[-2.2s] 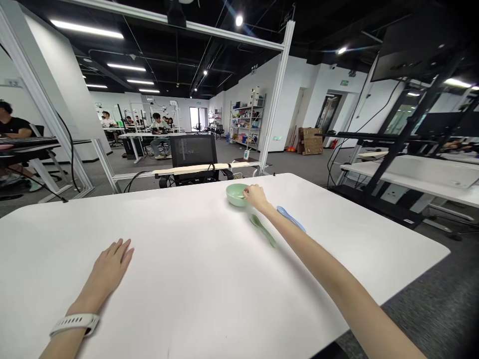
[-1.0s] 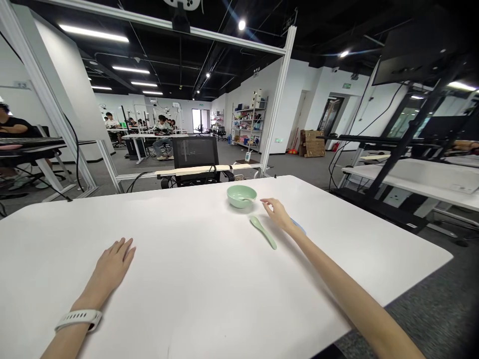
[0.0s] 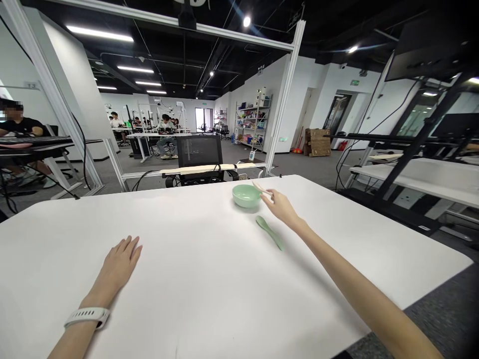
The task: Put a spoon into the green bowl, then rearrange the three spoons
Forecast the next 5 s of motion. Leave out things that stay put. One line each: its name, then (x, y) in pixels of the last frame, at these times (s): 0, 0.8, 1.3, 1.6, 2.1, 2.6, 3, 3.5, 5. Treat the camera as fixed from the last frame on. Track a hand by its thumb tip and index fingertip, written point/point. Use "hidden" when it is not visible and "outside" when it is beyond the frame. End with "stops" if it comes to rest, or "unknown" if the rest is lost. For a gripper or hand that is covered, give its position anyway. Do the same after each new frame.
beige spoon: (263, 191) (233, 236) (228, 240) (227, 241) (225, 241) (240, 226) (268, 228) stops
green spoon: (269, 232) (238, 238) (233, 240) (231, 241) (231, 242) (233, 245) stops
right hand: (262, 196)/(263, 193) (237, 241)/(238, 245) (233, 244)/(234, 245) (234, 245)/(234, 246) (232, 246)/(233, 244) (243, 229)/(243, 232) (270, 229)/(271, 236) (269, 231)/(269, 232) (272, 219)/(270, 220)

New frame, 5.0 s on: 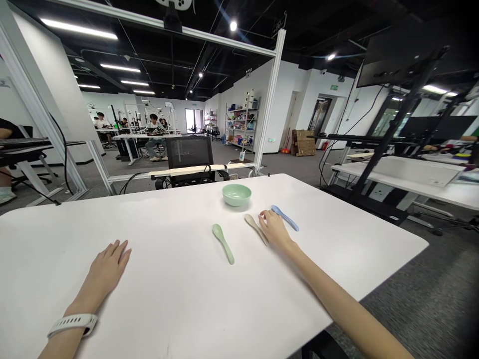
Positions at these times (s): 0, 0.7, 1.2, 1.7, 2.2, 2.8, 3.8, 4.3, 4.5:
beige spoon: (256, 228) (256, 228) (256, 228) (257, 221) (243, 192) (244, 198) (244, 198) (239, 195) (252, 180)
right hand: (261, 216)/(259, 217) (262, 220)/(255, 216) (263, 217)/(257, 214) (259, 224)/(255, 221) (245, 191)/(243, 194) (254, 191)/(251, 190) (250, 192)/(247, 193) (240, 193)/(239, 193) (253, 184)/(253, 185)

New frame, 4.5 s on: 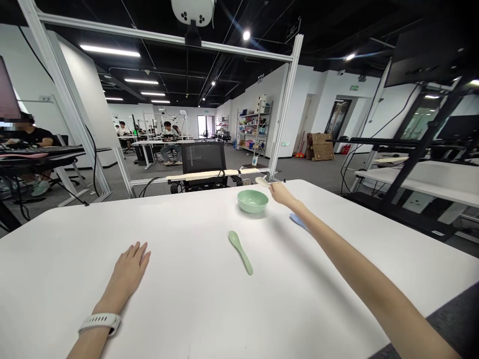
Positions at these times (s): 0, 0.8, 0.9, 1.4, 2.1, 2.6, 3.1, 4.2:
beige spoon: (268, 185) (271, 224) (250, 233) (241, 234) (298, 218) (308, 223) (308, 223) (274, 230)
green spoon: (241, 252) (241, 252) (241, 252) (240, 251) (295, 222) (306, 224) (305, 225) (308, 227)
blue spoon: (299, 221) (270, 230) (248, 241) (222, 254) (235, 250) stops
left hand: (146, 254)/(145, 244) (217, 240)/(217, 251) (234, 243)/(233, 258) (225, 242)/(221, 260) (231, 242)/(234, 254) (233, 241)/(236, 255) (233, 241)/(236, 254) (223, 232)/(224, 244)
right hand: (269, 190)/(269, 191) (267, 230)/(274, 235) (246, 242)/(255, 245) (236, 247)/(242, 245) (298, 224)/(302, 227) (310, 228)/(312, 230) (309, 229)/(311, 229) (277, 232)/(275, 237)

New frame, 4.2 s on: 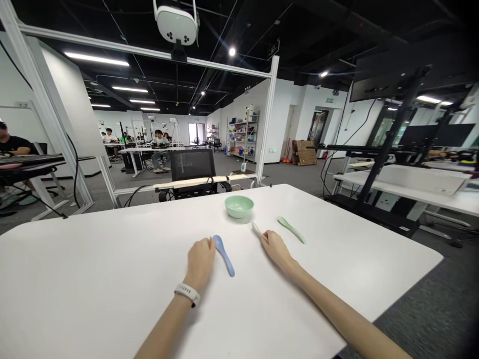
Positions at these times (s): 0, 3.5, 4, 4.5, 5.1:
beige spoon: (260, 234) (261, 241) (259, 237) (251, 204) (246, 208)
right hand: (263, 236)/(262, 241) (266, 229)/(261, 226) (259, 240)/(259, 232) (255, 206)/(252, 208) (251, 203)/(248, 201)

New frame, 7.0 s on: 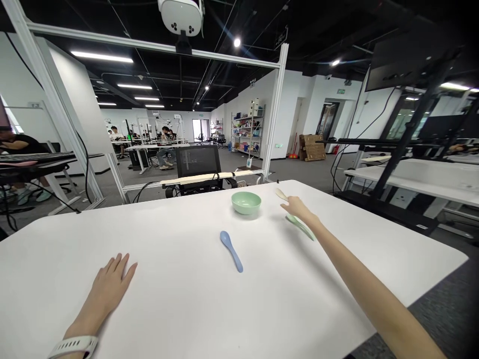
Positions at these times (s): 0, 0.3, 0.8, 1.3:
beige spoon: (286, 198) (301, 218) (272, 229) (270, 231)
green spoon: (300, 226) (299, 224) (271, 238) (269, 235)
right hand: (281, 205)/(283, 204) (301, 227)/(302, 228) (272, 238)/(277, 240) (270, 238)/(275, 240)

